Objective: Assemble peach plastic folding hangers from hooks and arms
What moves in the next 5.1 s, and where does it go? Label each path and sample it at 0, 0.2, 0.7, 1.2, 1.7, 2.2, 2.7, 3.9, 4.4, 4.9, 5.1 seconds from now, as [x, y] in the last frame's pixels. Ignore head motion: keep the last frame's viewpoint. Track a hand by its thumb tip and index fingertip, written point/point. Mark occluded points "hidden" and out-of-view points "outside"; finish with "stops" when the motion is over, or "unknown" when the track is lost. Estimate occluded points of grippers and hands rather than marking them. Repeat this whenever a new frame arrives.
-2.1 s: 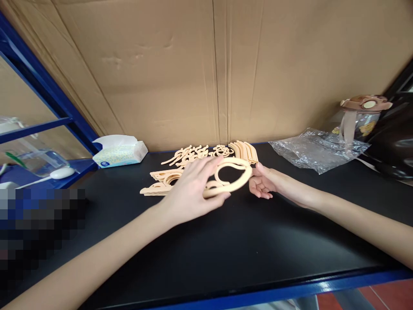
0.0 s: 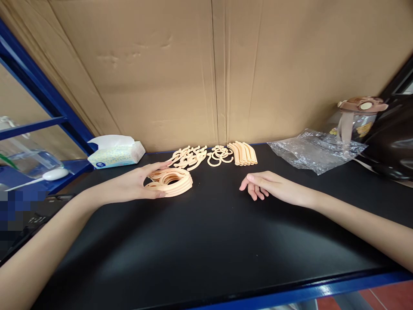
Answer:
long curved peach hanger arm: [252, 152] [252, 152] [252, 152] [252, 152] [255, 152] [261, 151] [272, 156] [270, 172] [241, 194] [235, 200] [235, 200]
long curved peach hanger arm: [249, 152] [249, 152] [249, 152] [249, 152] [253, 152] [258, 151] [269, 157] [267, 174] [241, 189] [235, 196] [235, 196]
left hand: [166, 191]/[172, 162] [169, 191]/[173, 160] [219, 212]/[230, 192] [226, 201]/[231, 186] [223, 205]/[230, 189] [223, 205]/[229, 189] [223, 206]/[229, 190] [223, 206]/[230, 190] [224, 203]/[231, 179] [224, 202]/[231, 198] [223, 203]/[231, 197]
right hand: [247, 176]/[243, 193] [247, 176]/[243, 193] [244, 188]/[242, 196] [257, 160]/[256, 158] [257, 162]/[249, 156] [260, 159]/[256, 160] [264, 157]/[268, 154] [272, 179]/[276, 179] [256, 201]/[257, 202] [247, 202]/[245, 196] [247, 200]/[251, 200]

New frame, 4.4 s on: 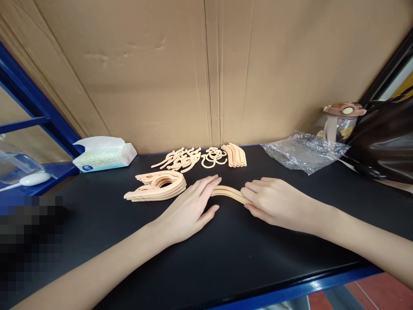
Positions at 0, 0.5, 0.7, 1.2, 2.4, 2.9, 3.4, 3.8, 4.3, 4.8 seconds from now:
long curved peach hanger arm: [234, 195] [228, 203] [228, 202] [227, 198] [223, 202] [221, 202] [222, 203] [226, 204] stops
long curved peach hanger arm: [234, 191] [228, 198] [228, 198] [227, 194] [222, 196] [220, 196] [221, 198] [224, 198] stops
peach plastic hanger hook: hidden hidden hidden hidden hidden [218, 155] [219, 165] [218, 184] [222, 190] [223, 190]
left hand: [218, 205]/[225, 181] [218, 205]/[224, 200] [217, 205]/[224, 199] [217, 202]/[222, 194] [215, 204]/[222, 197] stops
right hand: [249, 202]/[250, 204] [240, 203]/[238, 198] [241, 202]/[244, 202] [239, 198]/[241, 195] [228, 153]/[230, 155] [220, 152]/[222, 155] [220, 165]/[224, 167] [229, 185]/[232, 188] [230, 189]/[233, 192] [230, 190]/[228, 195]

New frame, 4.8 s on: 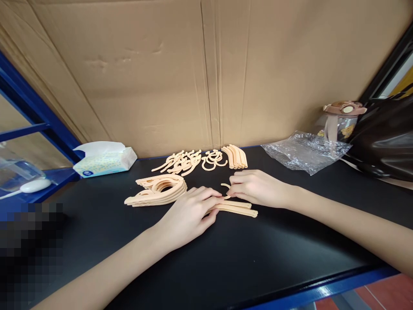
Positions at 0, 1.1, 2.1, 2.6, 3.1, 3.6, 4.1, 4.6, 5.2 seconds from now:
long curved peach hanger arm: [227, 203] [226, 202] [227, 203] [228, 202] [225, 201] [222, 197] stops
peach plastic hanger hook: [225, 194] [225, 194] [225, 194] [226, 194] [217, 191] [211, 189] stops
small wavy peach hanger clip: hidden [202, 153] [203, 151] [226, 180] [243, 182] [239, 186] stops
right hand: [232, 193]/[230, 198] [204, 156]/[205, 155] [209, 145]/[215, 145] [244, 175]/[246, 176] [258, 180]/[262, 183] [258, 184]/[261, 189] [256, 186]/[261, 188] [250, 181]/[254, 184] [202, 157]/[204, 158]

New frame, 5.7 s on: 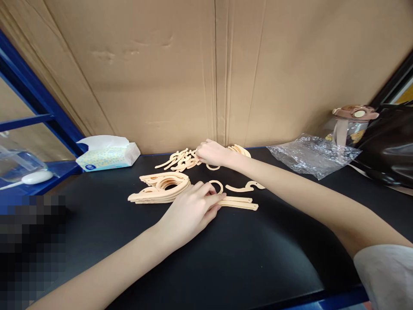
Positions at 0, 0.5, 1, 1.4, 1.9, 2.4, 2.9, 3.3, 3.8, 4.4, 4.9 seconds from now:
peach plastic hanger hook: [217, 188] [217, 188] [217, 188] [217, 188] [217, 188] [217, 188] [217, 188] [217, 188] [217, 191] [217, 190] [225, 179]
small wavy peach hanger clip: [197, 158] [216, 157] [250, 186] [251, 187] [251, 188] [248, 183] [248, 184] stops
left hand: [218, 203]/[227, 197] [218, 204]/[227, 199] [221, 202]/[229, 199] [222, 203]/[230, 200] [222, 203]/[229, 200] [221, 204]/[229, 200] [222, 205]/[229, 198] [223, 206]/[230, 195] [201, 191]/[207, 193] [196, 199]/[217, 192] [216, 192]/[220, 183]
right hand: [200, 156]/[203, 160] [228, 154]/[229, 155] [272, 185]/[272, 189] [270, 189]/[271, 191] [264, 190]/[257, 187] [260, 185]/[252, 184] [261, 186]/[252, 184] [262, 188]/[253, 187] [263, 189]/[254, 186] [265, 189]/[255, 187] [263, 199]/[245, 186]

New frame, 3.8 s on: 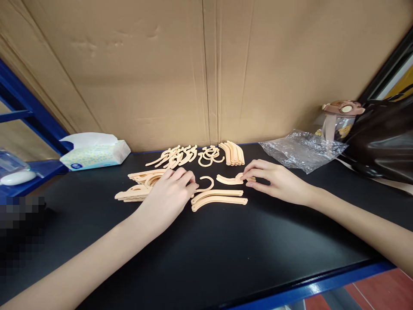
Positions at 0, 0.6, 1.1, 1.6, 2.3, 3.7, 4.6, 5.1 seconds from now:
long curved peach hanger arm: [219, 200] [219, 200] [219, 200] [219, 200] [220, 200] [221, 226] [190, 208] [193, 210]
peach plastic hanger hook: [206, 188] [206, 187] [213, 175] [229, 185] [243, 176] [241, 177] [229, 183] [230, 184]
small wavy peach hanger clip: [234, 182] [234, 182] [226, 181] stops
small wavy peach hanger clip: [234, 179] [234, 179] [226, 179] stops
left hand: [187, 188]/[195, 190] [183, 196]/[205, 189] [201, 188]/[206, 179] [220, 208]/[224, 196] [211, 209]/[199, 208] [214, 188]/[214, 192] [217, 209]/[221, 207] [208, 214]/[217, 208]
right hand: [249, 184]/[240, 182] [250, 184]/[241, 183] [247, 193]/[231, 181] [247, 201]/[225, 192] [247, 177]/[244, 176] [246, 178]/[242, 180] [234, 187]/[231, 185] [234, 188]/[232, 188]

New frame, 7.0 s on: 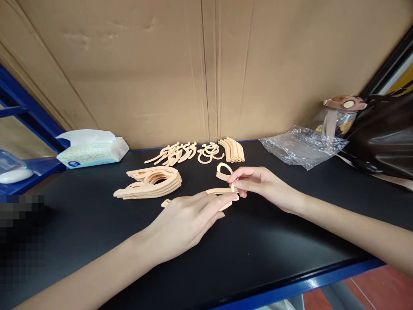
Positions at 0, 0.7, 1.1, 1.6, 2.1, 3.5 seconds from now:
left hand: [219, 212]/[234, 199] [217, 210]/[217, 207] [218, 211]/[215, 208] [217, 210]/[212, 211] stops
right hand: [234, 185]/[230, 186] [234, 185]/[234, 184] [235, 187]/[228, 182] [233, 190]/[230, 189] [234, 192]/[230, 194] [231, 194]/[231, 198]

